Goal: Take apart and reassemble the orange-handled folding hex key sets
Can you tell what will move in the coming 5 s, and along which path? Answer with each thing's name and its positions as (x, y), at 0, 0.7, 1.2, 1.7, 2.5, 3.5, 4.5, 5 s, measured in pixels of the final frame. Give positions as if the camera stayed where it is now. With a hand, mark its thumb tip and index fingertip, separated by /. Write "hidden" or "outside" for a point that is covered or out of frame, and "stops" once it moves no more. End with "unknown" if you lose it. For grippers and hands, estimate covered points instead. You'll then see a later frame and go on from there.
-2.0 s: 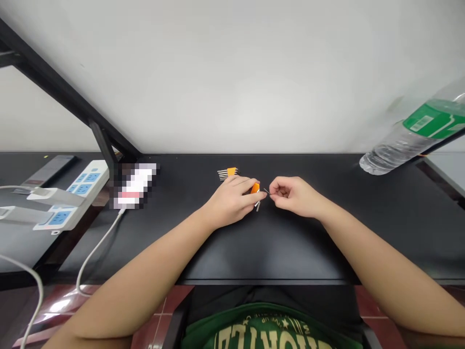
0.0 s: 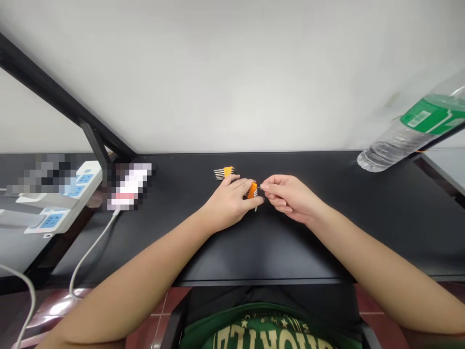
orange hex key set: (252, 191) (254, 193) (257, 194) (259, 196) (278, 178) (277, 173) stops
orange hex key holder: (228, 172) (228, 172) (228, 172) (228, 172) (228, 177) (257, 187) (255, 189) (249, 192)
left hand: (251, 200)/(263, 200) (254, 203)/(267, 203) (256, 206)/(270, 206) (256, 205)/(270, 198) (233, 182)/(234, 164) (267, 202)/(260, 181) (261, 201)/(257, 186) (252, 202)/(253, 187)
right hand: (261, 184)/(268, 189) (258, 193)/(262, 191) (254, 190)/(257, 197) (259, 189)/(254, 191) (281, 176)/(282, 161) (262, 173)/(260, 180) (263, 169)/(268, 184) (254, 178)/(255, 188)

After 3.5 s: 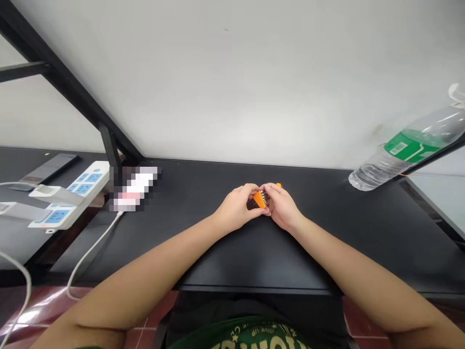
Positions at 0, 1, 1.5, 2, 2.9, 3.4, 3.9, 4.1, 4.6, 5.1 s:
orange hex key holder: (259, 199) (257, 201) (251, 203) (254, 202) (239, 191) (238, 189) (239, 189) (237, 187) (231, 181) (231, 179)
largest silver hex key: hidden hidden hidden hidden (257, 190) (252, 202) (245, 205) (245, 205) (244, 192) (242, 178)
left hand: (267, 214)/(261, 193) (261, 212)/(258, 198) (252, 213)/(255, 198) (256, 214)/(256, 195) (242, 201)/(245, 189) (244, 199)/(243, 185) (244, 199)/(243, 184) (242, 196)/(240, 180) (236, 189)/(235, 174) (237, 188)/(233, 174)
right hand: (264, 187)/(261, 193) (265, 183)/(268, 197) (257, 190)/(256, 200) (259, 189)/(264, 200) (265, 193)/(268, 201) (252, 216)/(258, 214) (273, 195)/(274, 197) (273, 196)/(270, 196) (243, 208)/(243, 212) (244, 176)/(244, 172)

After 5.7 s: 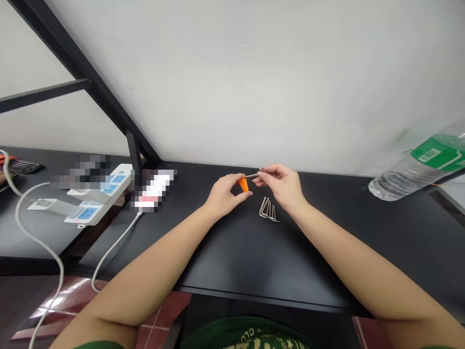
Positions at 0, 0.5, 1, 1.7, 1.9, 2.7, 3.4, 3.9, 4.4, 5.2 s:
largest silver hex key: (252, 175) (252, 177) (251, 177) (241, 170) (245, 172) (250, 176) (252, 178) (252, 176) (251, 177) (245, 177)
large silver hex key: (262, 207) (262, 207) (262, 207) (256, 202) (265, 177) (261, 180) (259, 180) (255, 180) (254, 182) (250, 181)
medium silver hex key: (266, 207) (266, 207) (266, 207) (266, 207) (266, 207) (266, 207) (266, 207) (266, 207) (263, 210) (261, 175)
right hand: (258, 171)/(262, 171) (251, 181)/(256, 187) (258, 185)/(260, 193) (266, 197)/(262, 200) (265, 185)/(266, 183) (255, 181)/(261, 184) (260, 165)/(263, 185) (255, 180)/(261, 194) (269, 206)/(269, 210) (256, 179)/(259, 179)

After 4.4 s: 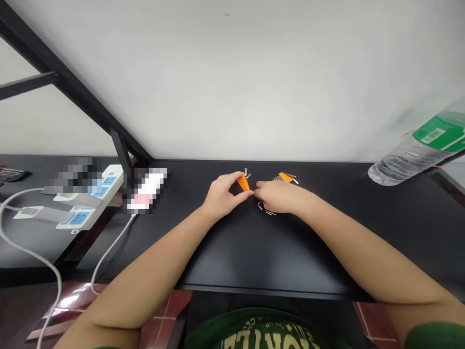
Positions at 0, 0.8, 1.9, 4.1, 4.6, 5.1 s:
medium silver hex key: (260, 205) (253, 170) (249, 174) stops
slim silver hex key: (269, 205) (269, 205) (269, 205) (269, 205) (269, 205) (264, 195)
right hand: (266, 200)/(266, 204) (249, 174)/(253, 173) (243, 178)/(249, 183) unknown

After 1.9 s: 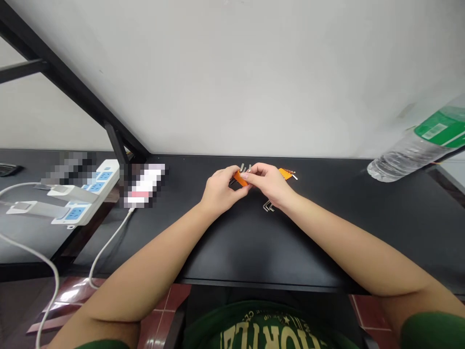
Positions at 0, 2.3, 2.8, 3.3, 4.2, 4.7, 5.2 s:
slim silver hex key: (268, 201) (268, 201) (268, 201) (263, 191) (255, 174) (256, 167) (250, 173)

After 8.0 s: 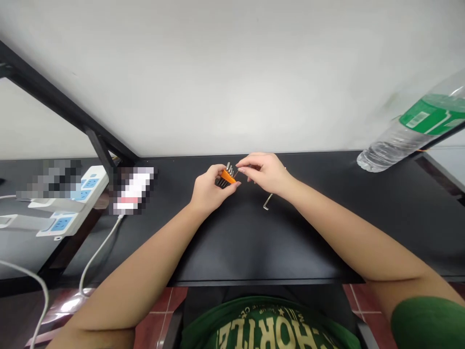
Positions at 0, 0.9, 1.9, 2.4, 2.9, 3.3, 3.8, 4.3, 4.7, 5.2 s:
small silver hex key: (267, 201) (260, 201) (236, 173) (236, 174) (229, 174) (228, 177) (233, 176) hidden hidden hidden
smallest thin hex key: hidden (268, 206) (268, 206) (268, 206) (268, 206) (268, 206) (268, 206) (268, 206) (249, 194) (233, 180)
left hand: (239, 184)/(228, 170) (240, 186)/(229, 172) (239, 184)/(227, 170) (235, 183)/(226, 171) (235, 181)/(226, 169) (234, 183)/(228, 169) (238, 185)/(234, 166) (238, 187)/(234, 171) (236, 184)/(229, 169) (233, 184)/(225, 159)
right hand: (243, 170)/(236, 172) (272, 203)/(274, 203) (238, 177)/(240, 175) (235, 177)/(240, 180) (238, 168)/(241, 174) (232, 176)/(238, 180) (234, 178)/(238, 181) (269, 200)/(266, 199) (259, 197)/(257, 196) (237, 176)/(239, 173)

